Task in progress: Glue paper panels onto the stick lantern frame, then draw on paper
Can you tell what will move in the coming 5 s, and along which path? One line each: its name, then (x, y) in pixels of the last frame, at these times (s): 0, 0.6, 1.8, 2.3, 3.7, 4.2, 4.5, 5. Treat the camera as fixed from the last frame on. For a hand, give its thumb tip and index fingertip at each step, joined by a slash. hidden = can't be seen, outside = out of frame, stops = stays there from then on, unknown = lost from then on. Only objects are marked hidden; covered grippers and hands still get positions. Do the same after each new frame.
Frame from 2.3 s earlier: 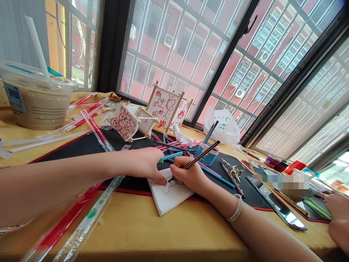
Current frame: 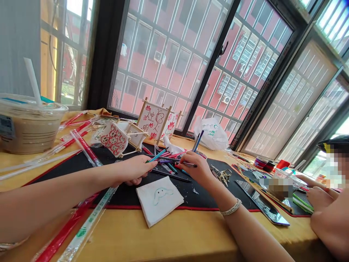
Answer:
blue pen: (156, 156) (164, 166) (187, 169) (193, 177) (162, 152) (158, 143) (159, 148) (157, 154)
pink striped pen: hidden hidden hidden hidden (187, 165) (190, 153) (203, 156) (193, 157)
left hand: (162, 162)/(150, 169) (173, 171)/(162, 179) (156, 188)/(150, 185) (159, 178)/(148, 182) (161, 160)/(155, 170) (161, 148)/(157, 159) (163, 155)/(153, 164) (157, 178)/(148, 170)
right hand: (179, 164)/(180, 165) (171, 164)/(169, 156) (160, 176)/(170, 181) (169, 163)/(169, 160) (200, 164)/(203, 169) (198, 146)/(199, 149) (221, 134)/(211, 146) (193, 152)/(186, 157)

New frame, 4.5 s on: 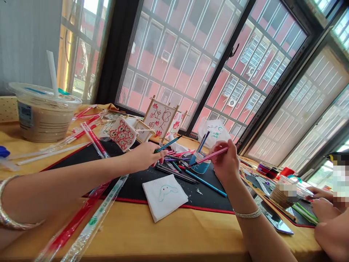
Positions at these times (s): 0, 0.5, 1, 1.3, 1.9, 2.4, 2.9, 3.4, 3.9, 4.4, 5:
blue pen: (166, 146) (164, 151) (167, 158) (167, 161) stops
green pen: (156, 157) (155, 158) (157, 166) (157, 167) (157, 168) stops
pink striped pen: (210, 156) (201, 156) (190, 165) stops
left hand: (170, 152)/(160, 161) (163, 175)/(154, 166) (161, 181)/(157, 175) (161, 182)/(155, 176) stops
right hand: (230, 136)/(218, 147) (202, 151)/(194, 156) (164, 171)/(176, 175) (166, 173)/(176, 179) (166, 175)/(176, 180) (165, 174)/(175, 180) (167, 173)/(177, 179) (167, 173)/(176, 179) (168, 173)/(177, 178) stops

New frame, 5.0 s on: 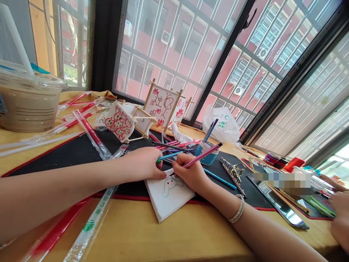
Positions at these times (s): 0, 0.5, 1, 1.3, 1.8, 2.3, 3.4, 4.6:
pink striped pen: (198, 158) (198, 156) (204, 153) (195, 154) (195, 155) (196, 157) (192, 156) (197, 155)
left hand: (166, 176)/(157, 170) (167, 176)/(156, 168) (161, 177)/(153, 165) (160, 178)/(155, 168) (162, 181)/(154, 169) stops
right hand: (173, 164)/(183, 170) (175, 165)/(185, 171) (174, 157)/(187, 164) (168, 163)/(178, 168) (168, 165)/(180, 170) (166, 165)/(177, 171) (165, 166)/(178, 171) (174, 164)/(184, 169)

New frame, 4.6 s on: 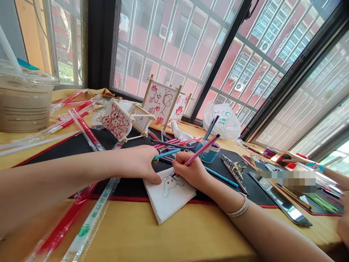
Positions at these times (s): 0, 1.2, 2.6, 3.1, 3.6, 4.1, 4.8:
pink striped pen: (197, 154) (198, 154) (198, 160) (196, 157) (197, 157) (200, 154) (239, 153)
left hand: (162, 183)/(154, 170) (161, 183)/(154, 170) (161, 183)/(152, 170) (161, 183)/(153, 170) (162, 182)/(153, 169) (162, 180)/(151, 165) (155, 177)/(153, 165)
right hand: (173, 163)/(185, 168) (173, 163)/(185, 168) (165, 168)/(178, 173) (165, 166)/(177, 171) (167, 166)/(180, 171) (173, 160)/(184, 167) (205, 136)/(202, 148)

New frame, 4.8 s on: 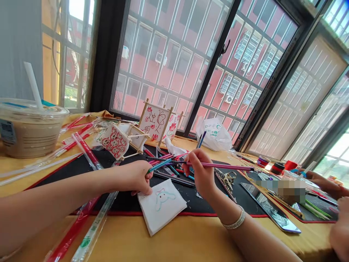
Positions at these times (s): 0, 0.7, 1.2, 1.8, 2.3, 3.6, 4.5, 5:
pink striped pen: (218, 166) (200, 161) (185, 172) (184, 175) (186, 174) (185, 172) (188, 171) (190, 169)
white paper with bunny drawing: (161, 205) (161, 205) (157, 207) (155, 207) (156, 207) (157, 208) (160, 206) (160, 206)
left hand: (149, 193)/(147, 181) (152, 186)/(147, 177) (153, 198)/(150, 185) (154, 200)/(150, 191) (154, 199)/(149, 190) (156, 200)/(149, 190) (161, 194)/(151, 185) (161, 195)/(150, 185)
right hand: (190, 153)/(189, 163) (166, 171)/(180, 174) (159, 184)/(169, 188) (157, 188)/(168, 191) (158, 187)/(169, 191) (160, 185)/(169, 188) (165, 184)/(175, 187) (166, 181)/(176, 185)

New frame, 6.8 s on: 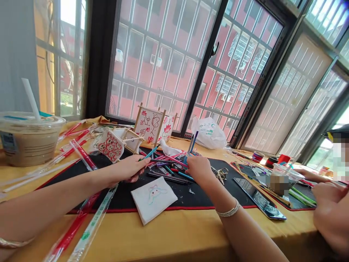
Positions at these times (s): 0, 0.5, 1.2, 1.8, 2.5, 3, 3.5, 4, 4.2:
blue pen: (151, 153) (153, 160) (165, 161) (150, 144) (142, 140) (144, 139) (147, 142) (155, 143) (156, 142)
green pen: (153, 167) (159, 163) (175, 154) (174, 165) hidden hidden hidden hidden hidden
red pen: hidden hidden hidden hidden hidden (167, 147) (164, 141) (177, 139) (177, 139)
left hand: (158, 159)/(144, 167) (162, 165)/(153, 174) (164, 171)/(155, 180) (156, 154)/(145, 159) (151, 147)/(144, 157) (149, 146)/(144, 151) (155, 149)/(149, 160) (162, 153)/(152, 165) (162, 153)/(153, 165)
right hand: (188, 172)/(189, 168) (165, 166)/(158, 155) (174, 157)/(170, 150) (183, 164)/(179, 164) (150, 163)/(149, 163) (152, 155)/(150, 154) (162, 140)/(164, 151) (164, 138)/(166, 149) (163, 138)/(167, 149)

